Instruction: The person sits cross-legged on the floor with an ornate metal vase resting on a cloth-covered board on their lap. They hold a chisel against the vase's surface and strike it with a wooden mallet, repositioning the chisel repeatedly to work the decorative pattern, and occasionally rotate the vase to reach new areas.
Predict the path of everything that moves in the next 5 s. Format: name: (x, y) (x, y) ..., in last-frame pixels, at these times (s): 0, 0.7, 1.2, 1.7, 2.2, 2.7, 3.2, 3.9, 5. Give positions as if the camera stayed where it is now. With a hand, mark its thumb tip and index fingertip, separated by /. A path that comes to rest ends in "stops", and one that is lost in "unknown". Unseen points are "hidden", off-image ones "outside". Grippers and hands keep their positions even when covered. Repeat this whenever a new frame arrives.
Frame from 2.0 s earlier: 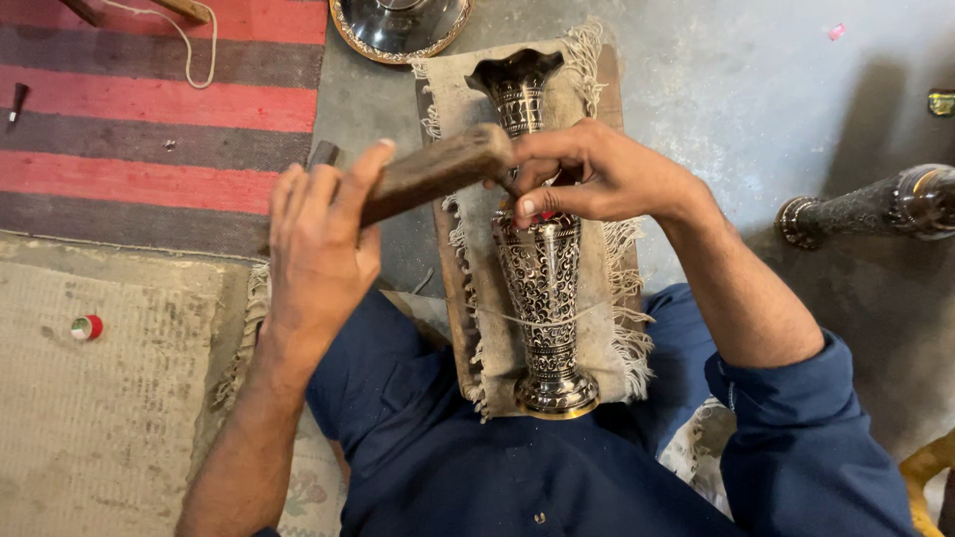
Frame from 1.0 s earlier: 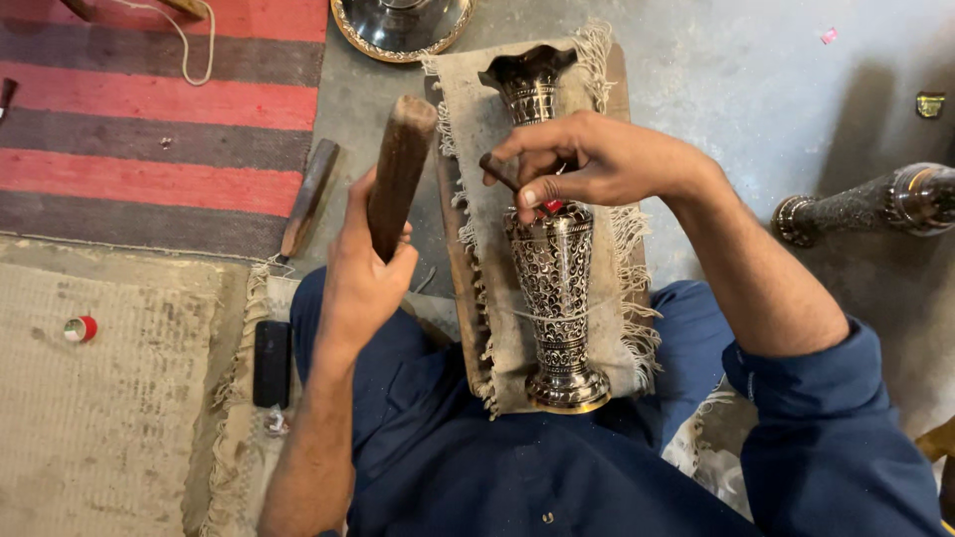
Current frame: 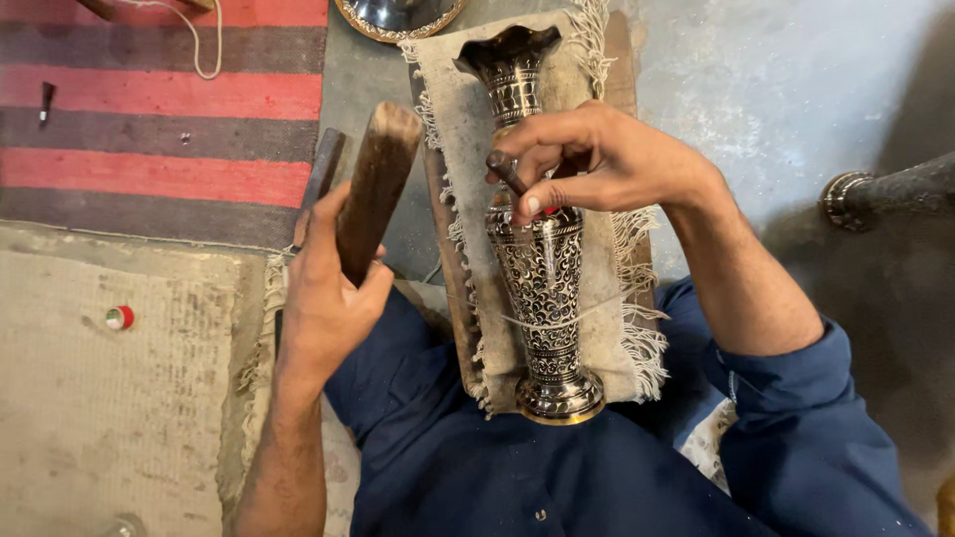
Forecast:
wooden mallet stick: (369, 206) (377, 184) (381, 185) (385, 186) (344, 178) (354, 199) (378, 210) (402, 306) (377, 317)
small metal chisel: (513, 180) (519, 184) (518, 183) (515, 182) (510, 184) (482, 196) (498, 200) (650, 181) (463, 188)
left hand: (378, 258)/(349, 182) (368, 236)/(362, 142) (366, 227)/(357, 143) (353, 222)/(350, 138) (347, 215)/(334, 133) (376, 241)/(343, 164) (355, 236)/(340, 165) (416, 317)/(418, 260) (410, 191)/(392, 145)
right hand: (530, 208)/(495, 156) (533, 212)/(500, 153) (532, 213)/(498, 160) (534, 211)/(495, 166) (534, 205)/(490, 164) (506, 212)/(455, 181) (512, 219)/(477, 200) (645, 207)/(640, 155) (472, 219)/(436, 164)

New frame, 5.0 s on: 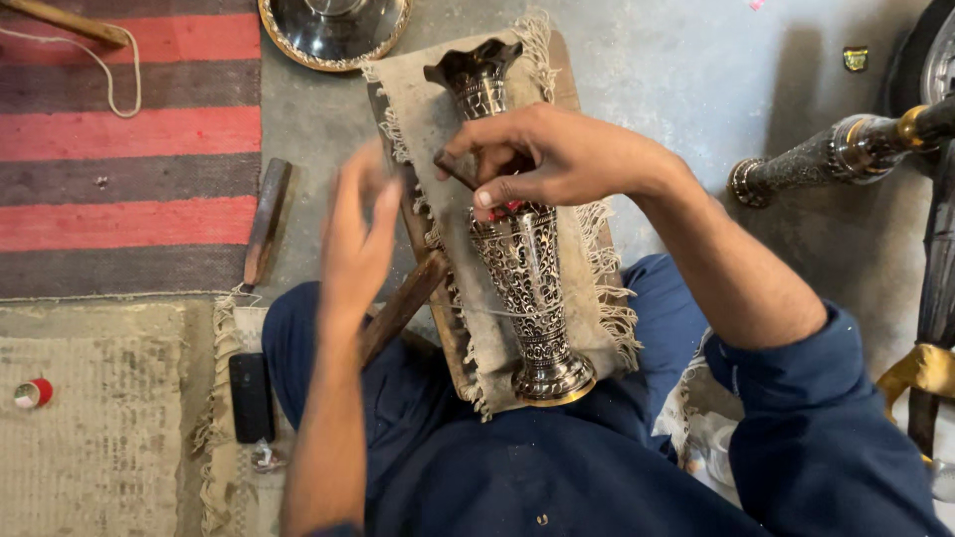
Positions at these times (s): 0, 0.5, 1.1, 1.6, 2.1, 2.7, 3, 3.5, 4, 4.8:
wooden mallet stick: (397, 312) (353, 306) (298, 237) (326, 247) (288, 232) (306, 236) (290, 228) (305, 250) (301, 245) (302, 242)
small metal chisel: (467, 179) (444, 185) (435, 191) (436, 193) (436, 194) (436, 189) (432, 175) (442, 174) (449, 190) (452, 193)
left hand: (401, 195)/(379, 153) (396, 333)/(376, 279) (349, 276)/(313, 215) (345, 272)/(317, 202) (343, 265)/(313, 196) (334, 254)/(307, 183) (340, 257)/(308, 181) (341, 276)/(320, 204) (366, 274)/(324, 226) (349, 272)/(318, 198)
right hand: (479, 206)/(438, 159) (453, 214)/(421, 170) (446, 215)/(418, 173) (449, 217)/(417, 173) (446, 214)/(412, 172) (456, 204)/(414, 168) (443, 199)/(411, 158) (446, 203)/(417, 173) (461, 213)/(425, 167) (469, 211)/(427, 172)

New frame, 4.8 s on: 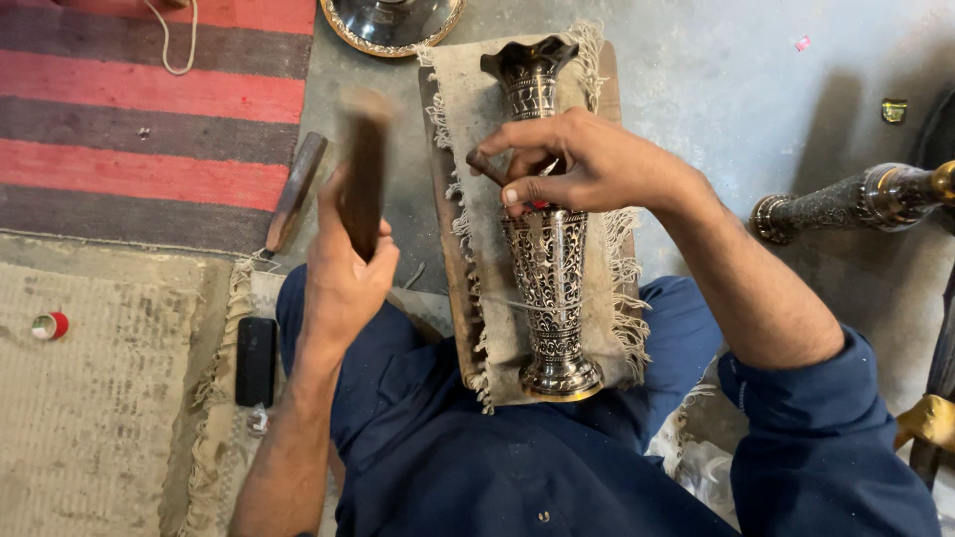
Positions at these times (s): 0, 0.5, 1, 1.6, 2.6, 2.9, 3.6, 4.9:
wooden mallet stick: (361, 194) (382, 192) (374, 202) (379, 208) (347, 162) (396, 187) (380, 181) (382, 182)
small metal chisel: (495, 176) (495, 174) (487, 174) (477, 176) (512, 170) (514, 171) (512, 169) (491, 165)
left hand: (384, 241)/(369, 163) (375, 233)/(364, 154) (376, 227)/(357, 160) (384, 245)/(365, 182) (389, 222)/(364, 164) (387, 230)/(383, 150) (385, 224)/(358, 143) (396, 230)/(364, 151)
right hand: (510, 196)/(475, 153) (512, 194)/(471, 158) (506, 196)/(463, 162) (494, 202)/(459, 166) (526, 188)/(495, 143) (525, 190)/(498, 148) (529, 191)/(493, 145) (507, 185)/(472, 153)

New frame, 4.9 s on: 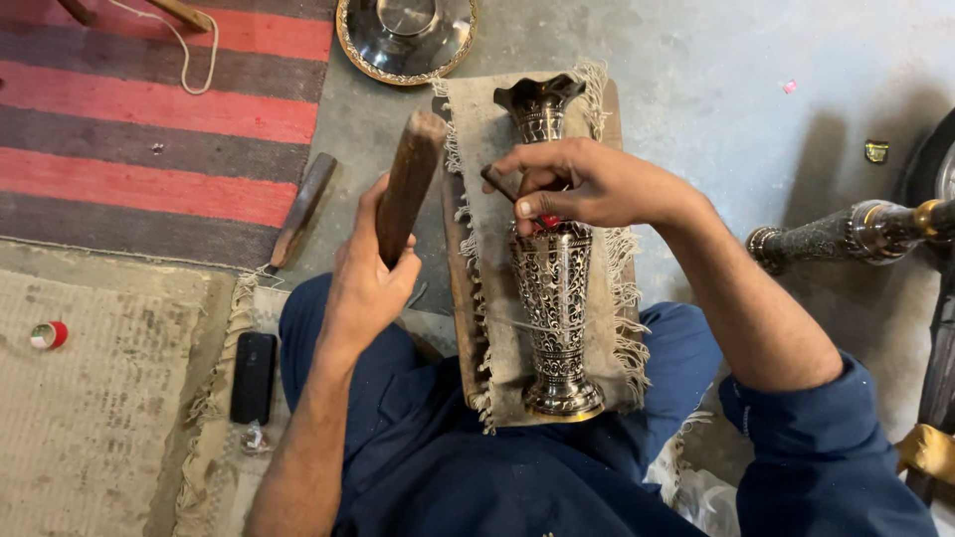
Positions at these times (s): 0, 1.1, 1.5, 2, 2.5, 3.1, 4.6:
wooden mallet stick: (400, 203) (446, 224) (486, 201) (484, 191) (478, 189) (431, 154) (441, 207)
small metal chisel: (506, 191) (546, 194) (545, 195) (548, 197) (547, 197) (543, 197) (519, 200)
left hand: (410, 249)/(386, 174) (429, 281)/(406, 231) (417, 257)/(403, 185) (412, 248)/(418, 168) (405, 237)/(403, 176) (405, 234)/(401, 159) (399, 248)/(395, 186)
right hand: (521, 210)/(488, 179) (556, 219)/(531, 174) (554, 220)/(530, 175) (558, 222)/(531, 175) (557, 222)/(528, 176) (557, 217)/(523, 182) (543, 218)/(506, 190)

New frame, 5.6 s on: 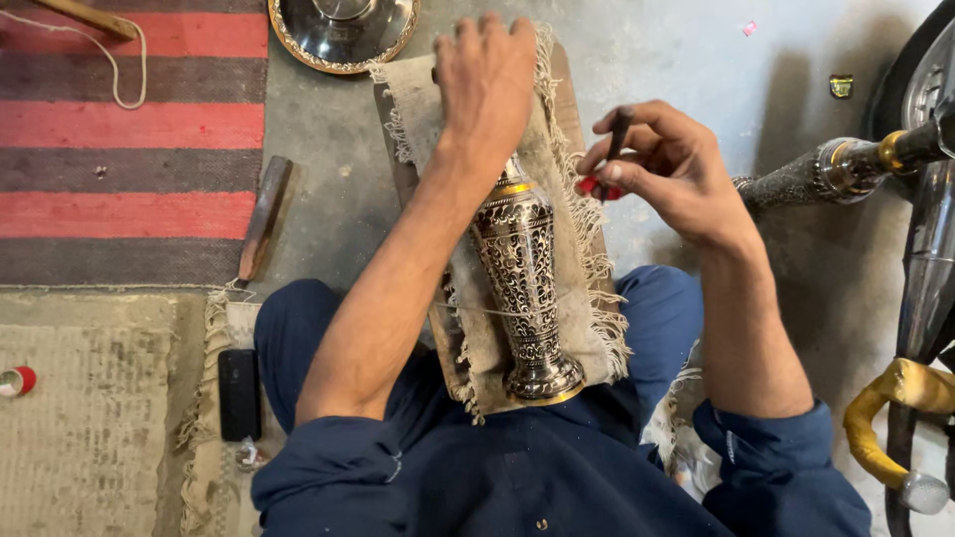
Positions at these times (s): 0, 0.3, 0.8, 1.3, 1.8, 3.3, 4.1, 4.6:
wooden mallet stick: (386, 276) (393, 297) (393, 297) (299, 284) (254, 240) (271, 223) (260, 229) (267, 253)
small metal chisel: (613, 151) (608, 162) (453, 178) (443, 188) (446, 189) (447, 185) (430, 188) (459, 173)
left hand: (528, 51)/(516, 23) (507, 54)/(482, 63) (385, 293)/(380, 259) (379, 315)/(353, 280) (345, 267)/(317, 191) (342, 256)/(320, 185) (358, 267)/(320, 201) (341, 278)/(313, 218)
right hand: (608, 172)/(603, 130) (601, 185)/(588, 141) (470, 199)/(433, 168) (458, 209)/(425, 173) (456, 211)/(427, 173) (468, 205)/(425, 167) (450, 203)/(406, 175) (472, 195)/(435, 164)

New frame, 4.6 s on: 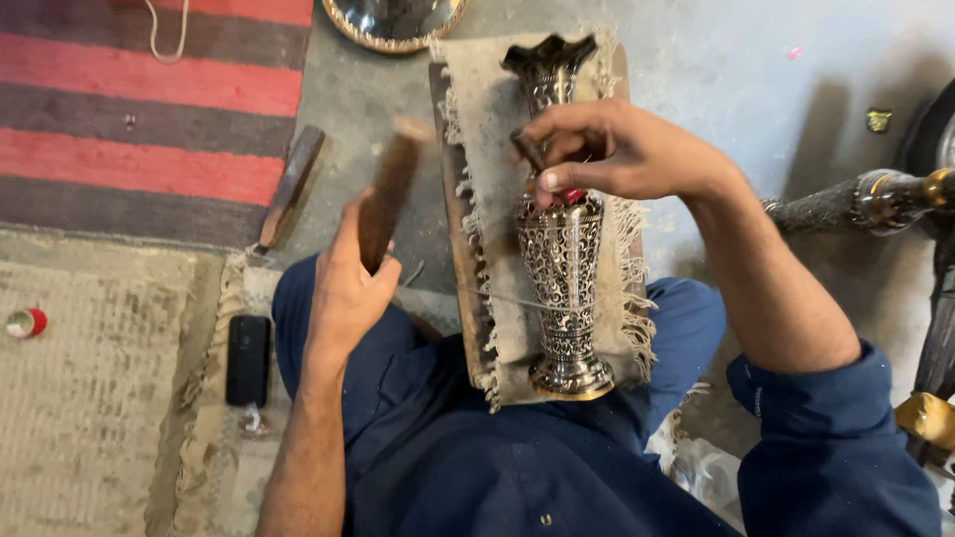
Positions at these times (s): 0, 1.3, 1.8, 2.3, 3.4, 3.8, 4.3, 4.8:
wooden mallet stick: (382, 212) (422, 197) (403, 187) (422, 186) (386, 184) (406, 208) (409, 215) (451, 191)
small metal chisel: (534, 158) (542, 173) (544, 172) (541, 170) (519, 173) (536, 156) (565, 174) (569, 173)
left hand: (391, 253)/(373, 189) (407, 240)/(403, 163) (408, 229)/(389, 156) (401, 227)/(399, 152) (411, 239)/(383, 167) (388, 252)/(390, 175) (423, 269)/(396, 205) (439, 245)/(445, 161)
right hand: (544, 182)/(510, 147) (556, 204)/(528, 157) (558, 201)/(531, 165) (560, 194)/(527, 163) (539, 193)/(499, 164) (554, 180)/(516, 149) (577, 199)/(548, 155) (581, 201)/(552, 161)

